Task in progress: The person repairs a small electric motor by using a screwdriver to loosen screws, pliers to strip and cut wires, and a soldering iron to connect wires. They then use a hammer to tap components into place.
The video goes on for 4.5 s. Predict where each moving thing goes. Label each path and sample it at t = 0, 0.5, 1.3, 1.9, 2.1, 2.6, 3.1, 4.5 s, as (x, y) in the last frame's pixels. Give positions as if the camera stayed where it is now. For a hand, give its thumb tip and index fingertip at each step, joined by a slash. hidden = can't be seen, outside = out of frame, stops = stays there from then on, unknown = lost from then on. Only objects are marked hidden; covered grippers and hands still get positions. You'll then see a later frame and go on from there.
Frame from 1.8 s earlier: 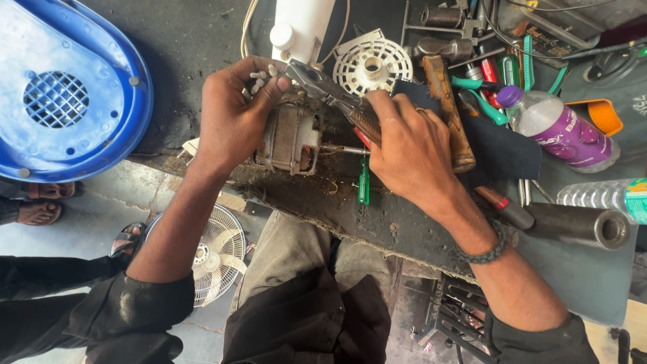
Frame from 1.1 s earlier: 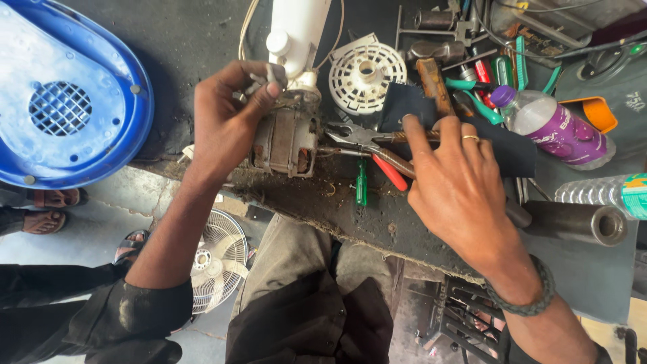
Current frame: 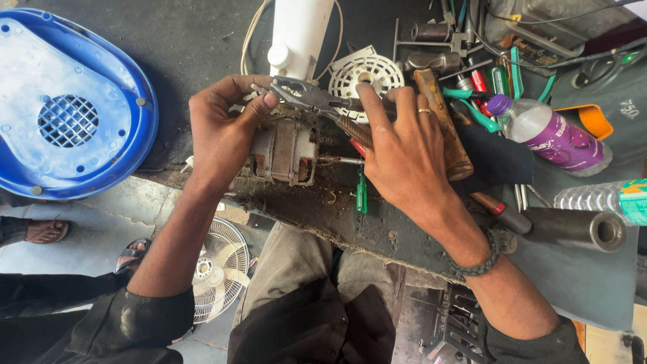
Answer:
brown-handled pliers: (330, 106) (328, 107) (340, 100) (329, 110) (330, 110) (327, 109) (381, 145) (335, 110)
right hand: (381, 138)/(363, 87) (375, 134)/(363, 86) (374, 143)/(374, 89) (375, 137)/(361, 94) (376, 136)/(364, 101) (367, 134)/(365, 104) (427, 165)/(418, 123) (357, 143)/(366, 110)

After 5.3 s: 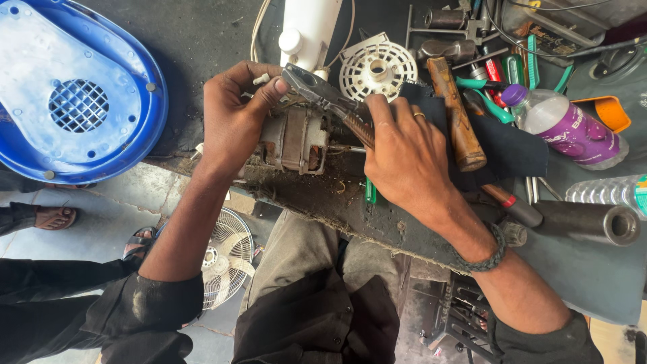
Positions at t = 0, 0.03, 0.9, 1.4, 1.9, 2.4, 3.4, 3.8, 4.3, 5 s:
brown-handled pliers: (336, 104) (336, 104) (335, 104) (369, 84) (387, 124) (340, 84) (342, 97) (343, 97) (342, 94) (338, 95)
bundle of thin motor wires: (271, 81) (271, 80) (270, 78) (270, 80) (268, 72) (274, 77) (283, 87) stops
left hand: (286, 84)/(284, 81) (286, 84)/(283, 81) (284, 82)/(283, 79) (285, 83)/(284, 67) (275, 76)/(284, 66) (277, 83)/(284, 79) (291, 90)/(288, 80) stops
right hand: (374, 135)/(374, 106) (374, 135)/(374, 108) (375, 138)/(369, 109) (385, 128)/(396, 102) (432, 153)/(427, 103) (369, 118)/(374, 68) (371, 130)/(376, 91) (384, 129)/(381, 103) (374, 129)/(375, 85) (370, 131)/(371, 99)

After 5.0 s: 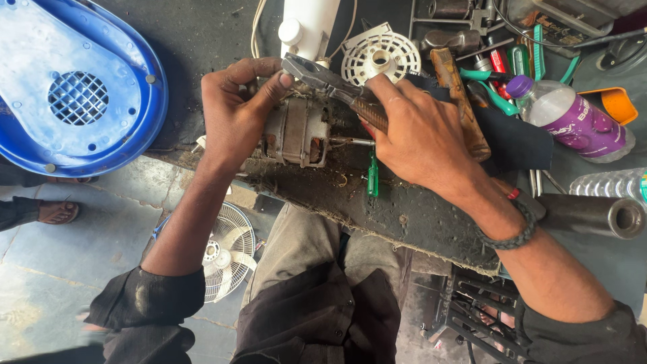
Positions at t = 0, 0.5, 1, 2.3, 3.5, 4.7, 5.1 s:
brown-handled pliers: (339, 88) (383, 92) (388, 124) (408, 149) stops
bundle of thin motor wires: (280, 79) (270, 77) (251, 96) (282, 75) (288, 71) (282, 68) (278, 67)
left hand: (288, 80)/(289, 71) (268, 79)/(278, 54) (270, 100)/(264, 86) (285, 91)/(281, 79) (306, 87)/(270, 92) (274, 70)/(271, 76) (265, 65)/(253, 78)
right hand: (370, 126)/(371, 93) (401, 130)/(413, 107) (399, 150)/(424, 96) (302, 75)/(296, 61) (314, 59)/(313, 58) (294, 68)/(307, 64) (295, 59)/(306, 58)

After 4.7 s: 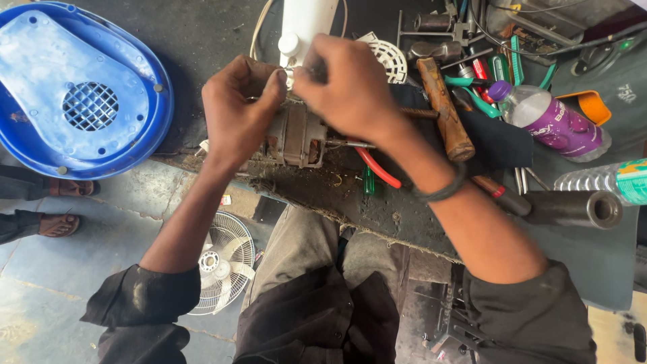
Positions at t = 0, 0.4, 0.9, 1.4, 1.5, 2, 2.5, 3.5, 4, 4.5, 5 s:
bundle of thin motor wires: (285, 73) (281, 72) (291, 70) (284, 69) (284, 72) (265, 86) (259, 88) (283, 77) stops
cream test probe with black lead: hidden hidden hidden hidden hidden hidden hidden hidden hidden (543, 143) (453, 182)
cream test probe with black lead: hidden hidden hidden hidden hidden hidden hidden hidden hidden (577, 128) (448, 195)
left hand: (279, 73)/(276, 79) (270, 70)/(260, 82) (285, 81)/(282, 83) (274, 78)/(266, 86) (271, 77)/(262, 87) (252, 65)/(258, 64) (221, 77)/(233, 74) (125, 123)/(141, 130) (125, 122)/(131, 121) (179, 112)/(171, 92) (434, 227)/(433, 196)
right hand: (296, 71)/(308, 68) (297, 64)/(307, 63) (310, 72)/(313, 68) (299, 72)/(311, 74) (301, 69)/(313, 69) (349, 57)/(348, 74) (381, 82)/(367, 102) (613, 51)/(611, 33) (612, 44)/(622, 45) outside (521, 61)/(484, 77)

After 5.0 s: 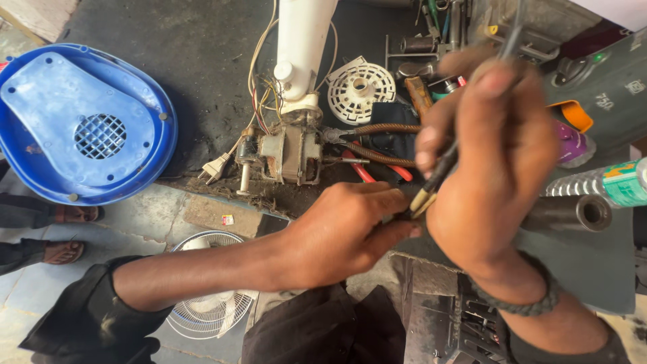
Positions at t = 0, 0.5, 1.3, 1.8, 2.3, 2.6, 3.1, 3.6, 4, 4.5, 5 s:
bundle of thin motor wires: (263, 106) (263, 106) (256, 98) (258, 98) (255, 100) (246, 104) (238, 117) (235, 120) (233, 119) (236, 116) (249, 110)
cream test probe with black lead: (429, 192) (397, 227) (399, 219) (396, 214) (392, 216) (393, 214) (385, 214) stops
cream test probe with black lead: (425, 204) (414, 237) (407, 235) (406, 230) (402, 232) (401, 230) stops
left hand: (417, 236)/(416, 206) (259, 112)/(285, 89) (318, 76)/(318, 69) (287, 44)/(308, 8) (255, 99)/(255, 58) (241, 104)/(242, 87) (208, 106)/(214, 106) (204, 117)/(205, 118) (206, 125)/(207, 123) (193, 110)/(199, 119) (215, 158)/(229, 150)
right hand: (469, 84)/(444, 97) (462, 189)/(443, 178) (459, 198)/(433, 184) (456, 194)/(431, 183) (452, 195)/(428, 184) (451, 192)/(428, 183) (443, 190)/(421, 181) (446, 189)/(426, 177) (445, 189)/(425, 177) (444, 189)/(424, 178) (455, 181)/(431, 174)

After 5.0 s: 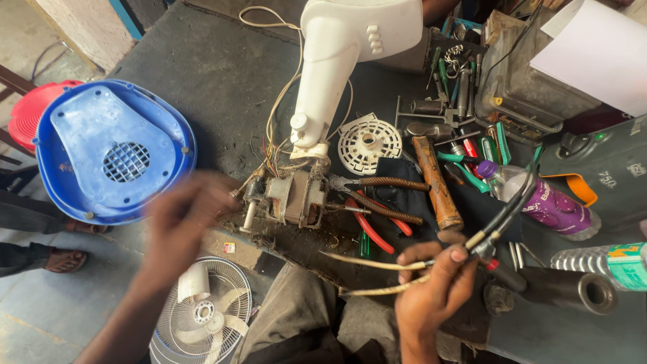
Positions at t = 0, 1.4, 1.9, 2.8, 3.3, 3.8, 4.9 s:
bundle of thin motor wires: (271, 160) (269, 144) stops
cream test probe with black lead: (388, 265) (335, 160) (331, 158) (332, 161) stops
cream test probe with black lead: (400, 287) (253, 60) (256, 64) stops
left hand: (234, 200)/(248, 192) (249, 72)/(249, 54) (250, 78)/(252, 54) (256, 81)/(258, 60) (255, 82)/(258, 58) (257, 81)/(257, 63) (256, 82)/(253, 59)
right hand: (460, 246)/(438, 235) (374, 180)/(369, 173) (365, 178)/(360, 166) (363, 179)/(358, 168) stops

